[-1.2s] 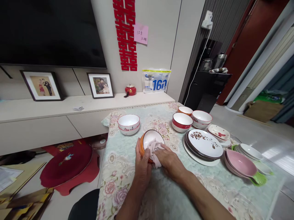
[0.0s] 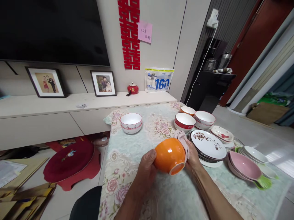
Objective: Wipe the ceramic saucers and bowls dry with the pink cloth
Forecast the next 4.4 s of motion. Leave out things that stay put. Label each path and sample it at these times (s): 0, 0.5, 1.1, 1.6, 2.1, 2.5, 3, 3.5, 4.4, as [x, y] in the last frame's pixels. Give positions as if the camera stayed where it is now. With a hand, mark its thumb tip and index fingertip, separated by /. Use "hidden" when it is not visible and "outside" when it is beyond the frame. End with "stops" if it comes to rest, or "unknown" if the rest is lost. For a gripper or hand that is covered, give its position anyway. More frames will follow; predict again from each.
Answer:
orange bowl with white interior: [170, 156] [166, 159] [167, 155] [167, 154] [161, 150] [161, 153] [168, 160] [164, 154] [163, 152]
pink cloth: [183, 141] [170, 146] [182, 149] [183, 151] [164, 153] [165, 157] [171, 169] [171, 156] [172, 139]
left hand: [156, 150]/[162, 156] [162, 155]/[157, 166] [153, 150]/[157, 155] [152, 147]/[158, 144] [154, 147]/[157, 141] [163, 155]/[156, 139] [166, 157]/[163, 142] [173, 166]/[160, 141] [155, 149]/[156, 139]
right hand: [180, 138]/[178, 138] [173, 155]/[167, 143] [179, 136]/[174, 140] [182, 138]/[179, 145] [164, 159]/[165, 163] [165, 151]/[162, 148] [164, 163]/[161, 166] [163, 162]/[159, 162] [174, 141]/[175, 142]

